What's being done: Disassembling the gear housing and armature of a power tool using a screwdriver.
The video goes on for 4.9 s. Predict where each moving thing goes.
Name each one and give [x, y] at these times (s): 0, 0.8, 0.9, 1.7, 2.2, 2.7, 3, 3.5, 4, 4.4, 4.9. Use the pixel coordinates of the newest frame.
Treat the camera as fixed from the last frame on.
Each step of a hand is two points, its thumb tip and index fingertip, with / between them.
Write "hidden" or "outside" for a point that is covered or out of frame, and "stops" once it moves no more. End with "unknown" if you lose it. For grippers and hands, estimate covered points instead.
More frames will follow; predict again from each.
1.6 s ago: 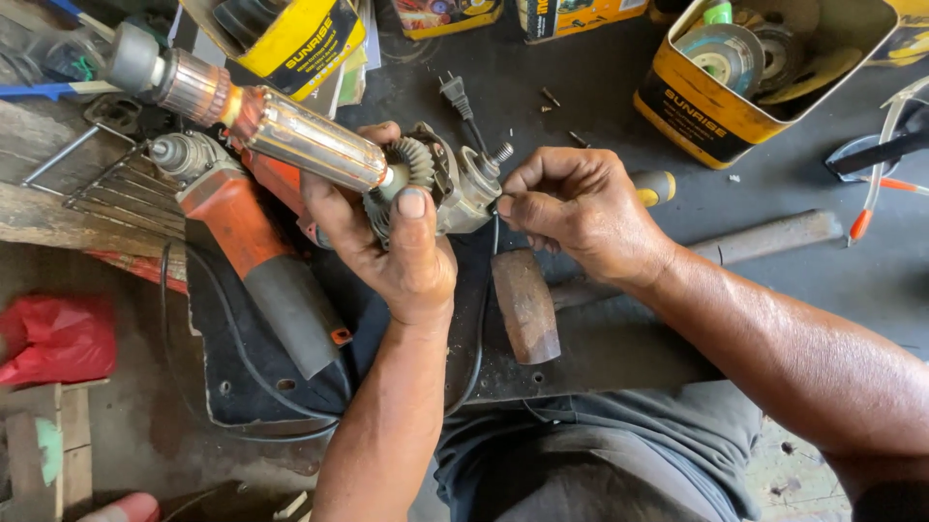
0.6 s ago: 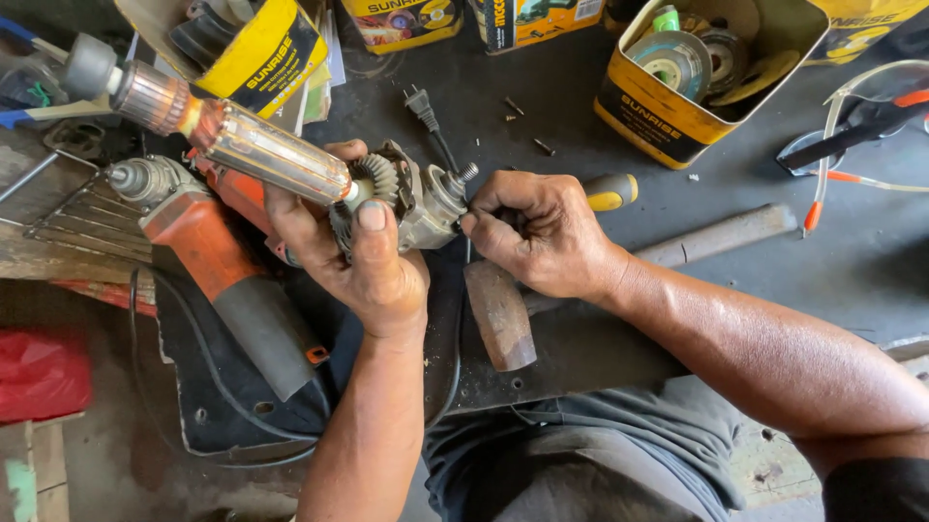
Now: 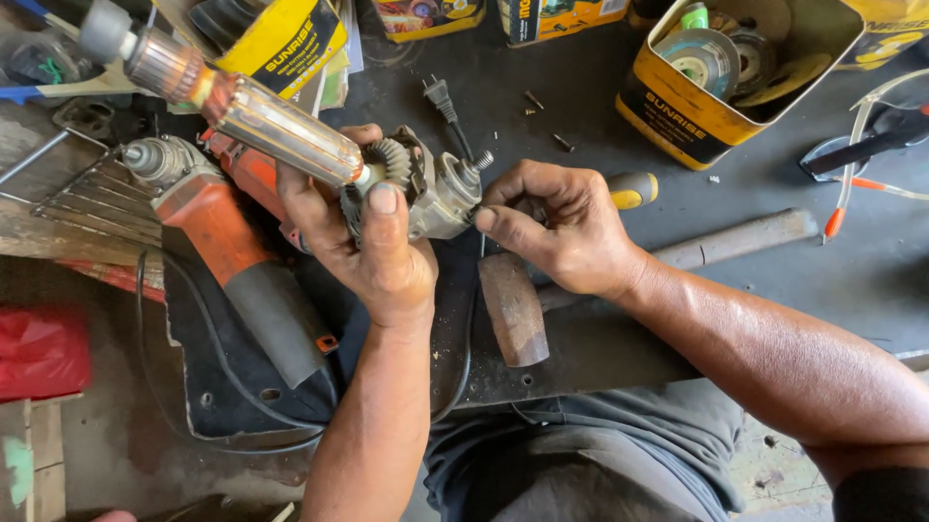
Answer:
armature with metal gear housing: [363, 174] [368, 167] [371, 164] [379, 157] [390, 149] [418, 165] [431, 166] [406, 166] [314, 154] [307, 159] [320, 160]
yellow and grey screwdriver: [618, 193] [618, 193] [618, 193] [618, 193] [618, 193] [618, 193] [618, 193] [556, 213] [554, 186] [617, 153] [571, 169]
small dark screw: [473, 215] [474, 216] [475, 216] [469, 222] hidden hidden hidden hidden hidden hidden [384, 236]
left hand: [384, 195]/[317, 130] [381, 186]/[315, 121] [383, 184]/[311, 119] [392, 177]/[321, 118] [369, 174]/[362, 128] [388, 171]/[377, 140] [414, 169]/[388, 137] [388, 169]/[372, 138] [288, 167]/[278, 141] [281, 162]/[273, 139] [291, 168]/[290, 133]
right hand: [482, 213]/[496, 222] [482, 216]/[493, 228] [479, 217]/[493, 231] [473, 217]/[503, 244] [471, 220]/[513, 246] [483, 223]/[493, 247] [484, 229]/[500, 247] [506, 241]/[524, 205] [610, 205]/[589, 166] [667, 160]/[666, 105] [634, 177]/[630, 115]

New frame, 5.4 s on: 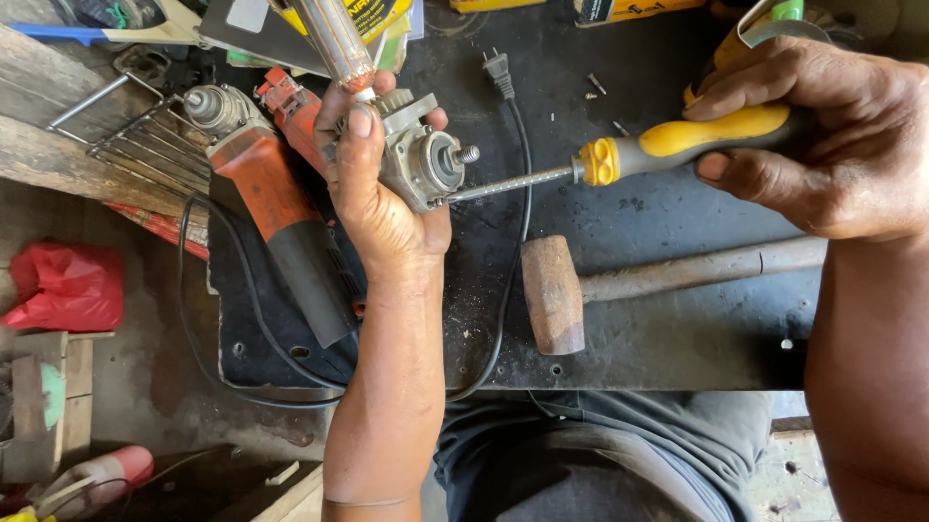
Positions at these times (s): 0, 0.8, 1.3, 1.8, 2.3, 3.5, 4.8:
armature with metal gear housing: [386, 116] [391, 114] [400, 114] [398, 111] [386, 110] [362, 115] [362, 113]
yellow and grey screwdriver: [633, 155] [635, 163] [650, 144] [642, 130] [634, 145] [613, 153] [616, 153]
small dark screw: [438, 202] [443, 197] [453, 201] [447, 198] [439, 197] [415, 195] [417, 195]
left hand: [360, 119]/[365, 89] [369, 119]/[358, 94] [388, 125]/[363, 90] [378, 122]/[354, 93] [367, 123]/[340, 93] [335, 125]/[313, 98] [334, 125]/[314, 98]
right hand: [702, 166]/[708, 104] [699, 179]/[716, 132] [795, 113]/[773, 48] [807, 66]/[752, 46] [782, 93]/[766, 52] [767, 122]/[731, 50] [764, 124]/[756, 25]

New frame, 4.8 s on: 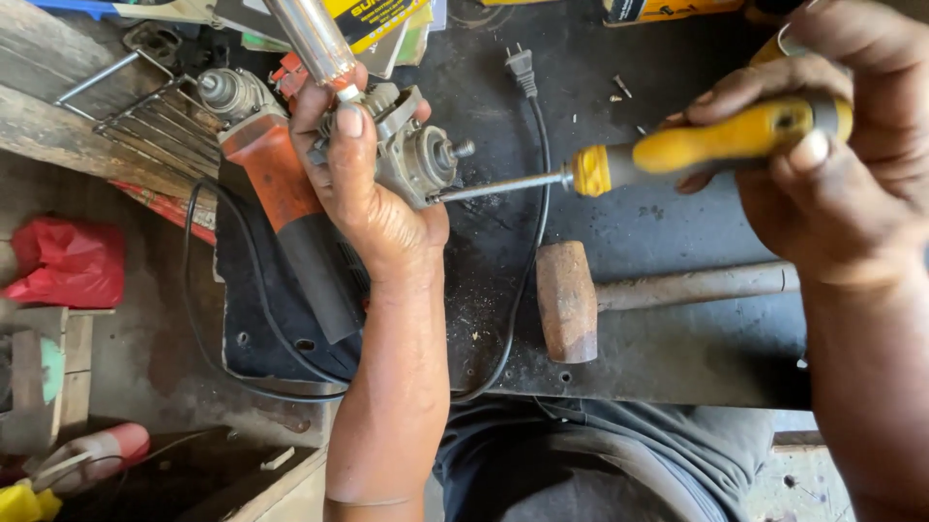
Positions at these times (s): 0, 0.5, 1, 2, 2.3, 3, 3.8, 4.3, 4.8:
armature with metal gear housing: [380, 110] [388, 109] [388, 111] [390, 112] [385, 110] [389, 112] [399, 112] [396, 114] [389, 112]
left hand: [351, 121]/[331, 92] [362, 125]/[337, 91] [360, 126]/[339, 91] [361, 127]/[341, 90] [356, 124]/[335, 90] [357, 123]/[341, 92] [372, 124]/[356, 87] [370, 125]/[350, 84] [358, 126]/[343, 91]
right hand: [805, 144]/[803, 39] [820, 113]/[780, 74] [813, 98]/[742, 91] [831, 138]/[758, 76] [814, 129]/[770, 73] [847, 151]/[778, 41] [811, 113]/[757, 70] [794, 131]/[755, 91] [782, 131]/[743, 99]

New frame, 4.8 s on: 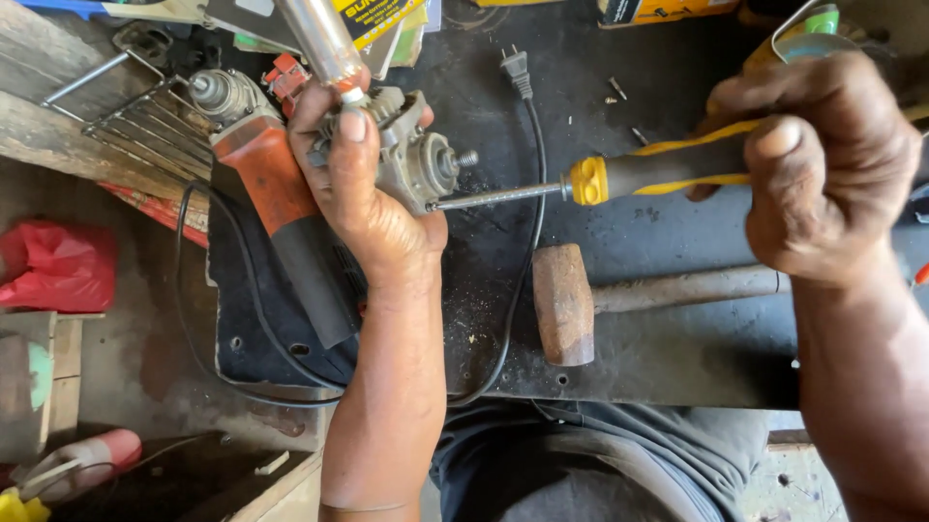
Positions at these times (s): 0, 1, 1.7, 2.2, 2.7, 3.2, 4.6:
right hand: [777, 134]/[739, 100] [789, 128]/[715, 113] [790, 167]/[776, 31] [764, 182]/[775, 29] [752, 190]/[801, 29] [773, 184]/[782, 37] [793, 168]/[737, 69]

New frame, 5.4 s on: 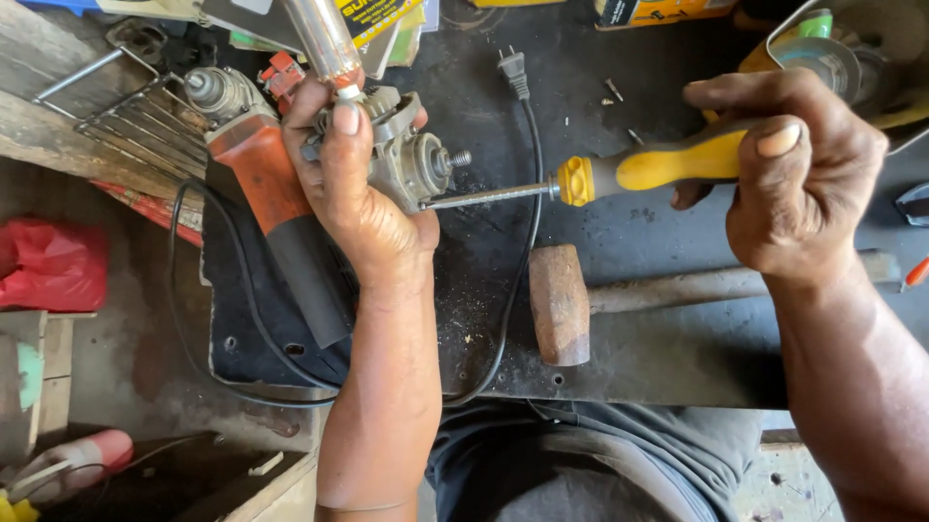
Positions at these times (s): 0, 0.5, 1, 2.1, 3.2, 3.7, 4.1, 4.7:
armature with metal gear housing: [377, 110] [387, 112] [373, 109] [374, 109] [370, 110] [372, 110] [366, 111] [349, 124]
yellow and grey screwdriver: [615, 174] [626, 174] [616, 166] [613, 179] [608, 181] [608, 182] [590, 209] [569, 219]
left hand: [346, 117]/[330, 87] [356, 119]/[338, 85] [346, 119]/[324, 86] [344, 118]/[324, 86] [342, 119]/[324, 83] [343, 115]/[330, 84] [338, 107]/[327, 80] [326, 131]/[299, 84]
right hand: [775, 127]/[701, 98] [744, 156]/[720, 107] [716, 167]/[770, 61] [743, 139]/[714, 109] [739, 171]/[704, 105] [709, 189]/[736, 139] [612, 248]/[629, 178] [601, 261]/[613, 208]

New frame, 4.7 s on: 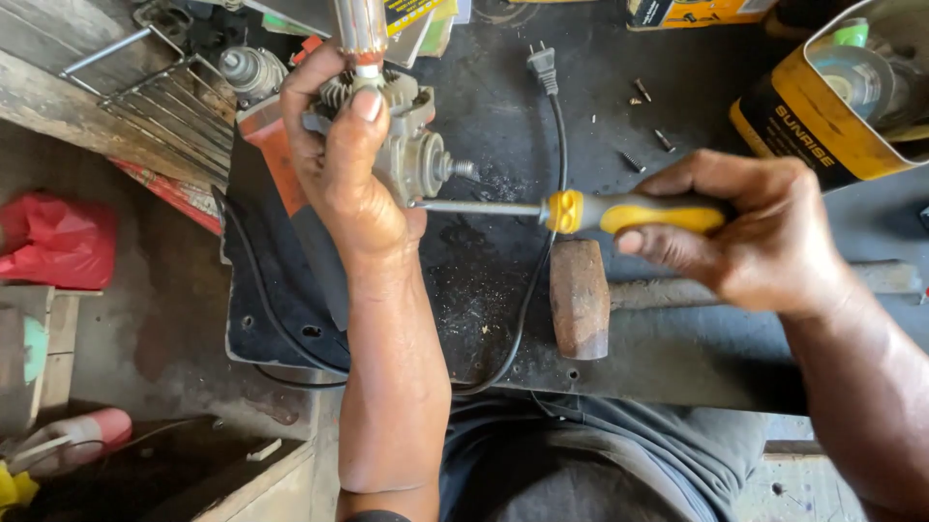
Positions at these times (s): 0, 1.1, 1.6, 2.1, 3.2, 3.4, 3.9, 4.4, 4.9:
armature with metal gear housing: [390, 104] [469, 124] [472, 142] [486, 136] [454, 97] [455, 104] [454, 106] [472, 105] [454, 105]
yellow and grey screwdriver: [595, 212] [618, 222] stops
left hand: [369, 109]/[343, 62] [414, 106]/[441, 80] [420, 108]/[458, 102] [444, 106]/[464, 91] [402, 101]/[433, 58] [405, 100]/[438, 63] [404, 100]/[436, 62] [422, 100]/[457, 61] [398, 102]/[439, 61]

